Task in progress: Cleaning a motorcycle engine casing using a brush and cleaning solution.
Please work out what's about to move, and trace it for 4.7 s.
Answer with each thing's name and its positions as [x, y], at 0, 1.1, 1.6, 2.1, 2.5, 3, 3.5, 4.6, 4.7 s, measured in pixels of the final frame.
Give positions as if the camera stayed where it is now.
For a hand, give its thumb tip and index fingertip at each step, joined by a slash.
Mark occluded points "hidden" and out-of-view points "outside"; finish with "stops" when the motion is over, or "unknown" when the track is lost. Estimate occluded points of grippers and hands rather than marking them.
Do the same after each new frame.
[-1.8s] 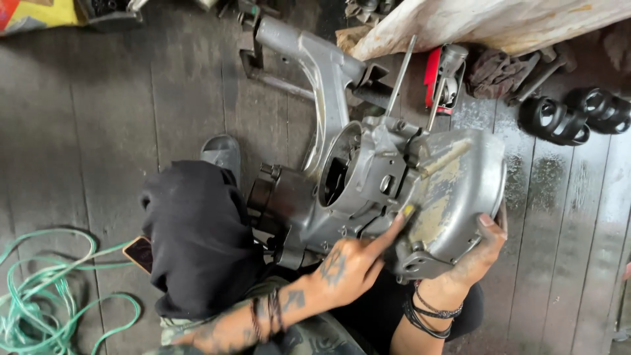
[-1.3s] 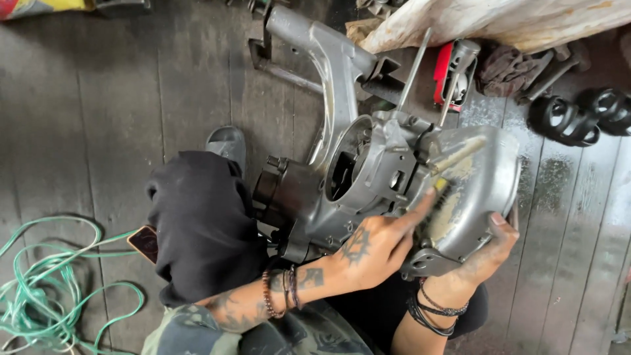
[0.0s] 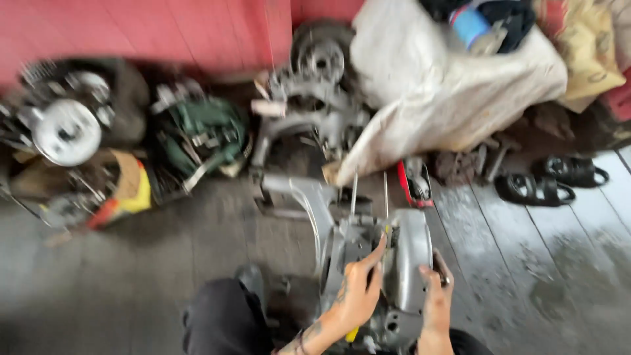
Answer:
yellow-handled wire brush: [373, 276] [367, 235] [364, 240] [361, 245] [359, 248] [361, 248] [366, 250] [357, 258] [360, 241]
left hand: [378, 269]/[386, 237] [364, 251]/[369, 232] unknown
right hand: [426, 270]/[433, 254] [406, 245]/[408, 231] [400, 241]/[404, 227] [401, 242]/[404, 228] [395, 244]/[399, 229] [401, 241]/[402, 227] [402, 243]/[404, 227] [394, 244]/[399, 229] [399, 241]/[402, 227]

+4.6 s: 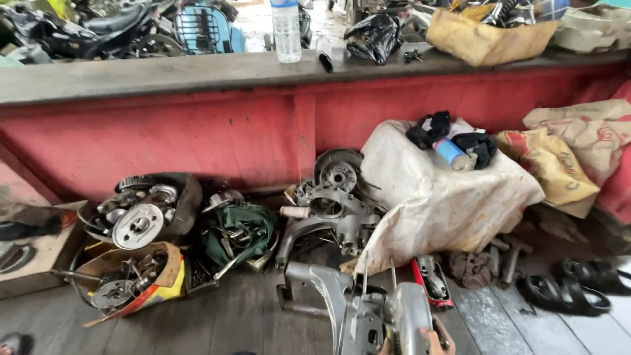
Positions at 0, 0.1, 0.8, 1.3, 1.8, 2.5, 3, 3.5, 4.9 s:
yellow-handled wire brush: [387, 343] [388, 324] [394, 330] [388, 322] [393, 335] [393, 332] [400, 345] [394, 341] [390, 327]
left hand: [392, 319]/[388, 328] [389, 320]/[385, 335] [391, 323]/[383, 333] [390, 327]/[390, 321] [392, 320]/[379, 325] [397, 315]/[389, 349] [398, 318]/[389, 345] [398, 337]/[400, 349] [382, 343]/[392, 321]
right hand: [425, 330]/[428, 314] [428, 325]/[430, 311] [429, 325]/[429, 311] [431, 321]/[429, 307] [430, 320]/[431, 307] [433, 321]/[432, 308] [438, 331]/[436, 314] [438, 323]/[436, 311] [429, 315]/[428, 302]

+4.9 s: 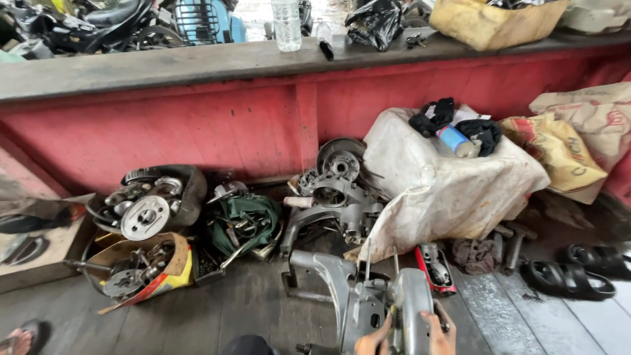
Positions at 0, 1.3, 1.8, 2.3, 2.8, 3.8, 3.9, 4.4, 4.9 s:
yellow-handled wire brush: [387, 327] [400, 299] [467, 273] [502, 320] [461, 297] [456, 298] [467, 291] [466, 297] [466, 300]
left hand: [380, 343]/[390, 321] [405, 281]/[402, 265] [454, 248]/[467, 236] [449, 271]/[459, 283] [431, 278]/[441, 293] [432, 276]/[448, 301] [430, 276]/[442, 301] [428, 277]/[417, 293] [431, 275]/[453, 299]
right hand: [427, 315]/[426, 303] [466, 302]/[480, 301] [440, 296]/[471, 265] [474, 308]/[475, 306] [439, 297]/[436, 296] [432, 296]/[435, 302] [443, 285]/[449, 298] [441, 292]/[446, 301] [451, 293]/[457, 301]

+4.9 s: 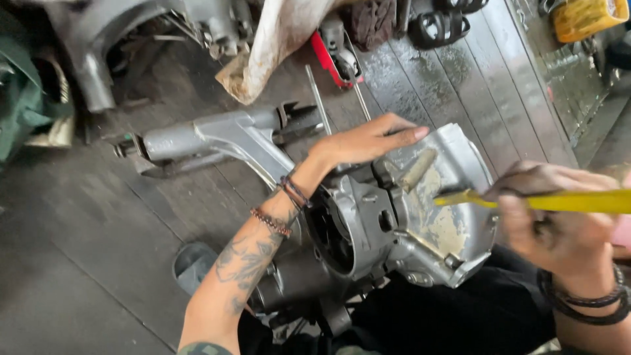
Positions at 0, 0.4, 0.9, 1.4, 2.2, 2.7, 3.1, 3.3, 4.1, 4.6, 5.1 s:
yellow-handled wire brush: [542, 201] [508, 195] [501, 210] [531, 186] [509, 167] [515, 172] [516, 161] [510, 162] [517, 156] [503, 161] [503, 188]
left hand: [420, 133]/[423, 143] [423, 135]/[407, 162] [426, 135]/[402, 160] [425, 132]/[396, 149] [423, 133]/[390, 147] [425, 132]/[406, 156] [425, 133]/[396, 152] [424, 134]/[409, 162] [425, 133]/[400, 155] stops
right hand: [500, 185]/[513, 199] [458, 192]/[463, 202] [452, 209]/[461, 212] [530, 174]/[535, 178] [476, 157]/[482, 169] [501, 160]/[503, 172] [497, 152]/[501, 163] [477, 147]/[493, 171] [496, 142]/[509, 168] [455, 164]/[475, 189] [451, 192]/[464, 201]

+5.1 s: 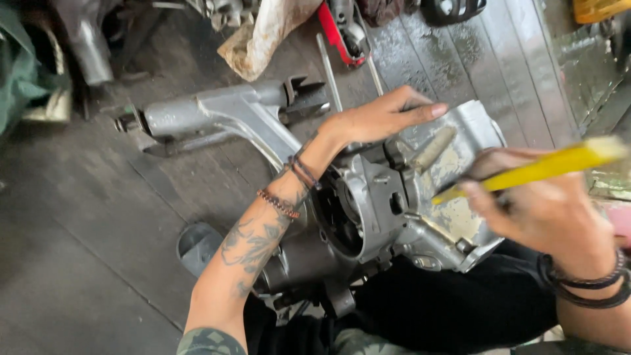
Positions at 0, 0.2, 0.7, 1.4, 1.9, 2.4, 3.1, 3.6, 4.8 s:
yellow-handled wire brush: [523, 175] [538, 181] [556, 183] [538, 194] [527, 200] [540, 190] [547, 159] [548, 156] [545, 143]
left hand: [441, 113]/[410, 137] [440, 114]/[403, 131] [443, 112]/[403, 128] [442, 114]/[408, 133] [443, 115]/[404, 129] [445, 111]/[405, 125] [446, 111]/[410, 126] [447, 111]/[415, 132] [447, 113]/[407, 127]
right hand: [466, 178]/[480, 187] [483, 172]/[498, 182] [515, 178]/[506, 187] [476, 187]/[489, 189] [472, 197]/[482, 202] [510, 167]/[523, 181] [536, 148]/[530, 151] [547, 143]/[532, 145] [558, 115]/[546, 121]

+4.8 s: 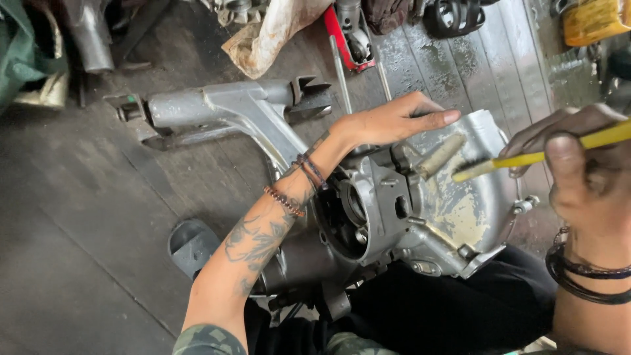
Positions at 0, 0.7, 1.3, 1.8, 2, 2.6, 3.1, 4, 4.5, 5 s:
yellow-handled wire brush: [552, 153] [489, 86] [497, 71] [510, 76] [517, 83] [530, 75] [536, 75] [522, 75] [603, 100] outside
left hand: [455, 118]/[413, 130] [452, 113]/[416, 133] [444, 118]/[417, 142] [442, 116]/[403, 136] [441, 116]/[405, 136] [431, 115]/[395, 138] [432, 115]/[402, 141] [435, 113]/[404, 138] [427, 114]/[390, 139] [464, 170]/[478, 83]
right hand: [567, 125]/[553, 131] [483, 107]/[496, 117] [464, 108]/[470, 119] [471, 106]/[477, 116] [468, 123]/[475, 125] [469, 103]/[474, 112] [480, 86]/[486, 99] [475, 84]/[491, 99] [616, 89]/[606, 89] outside

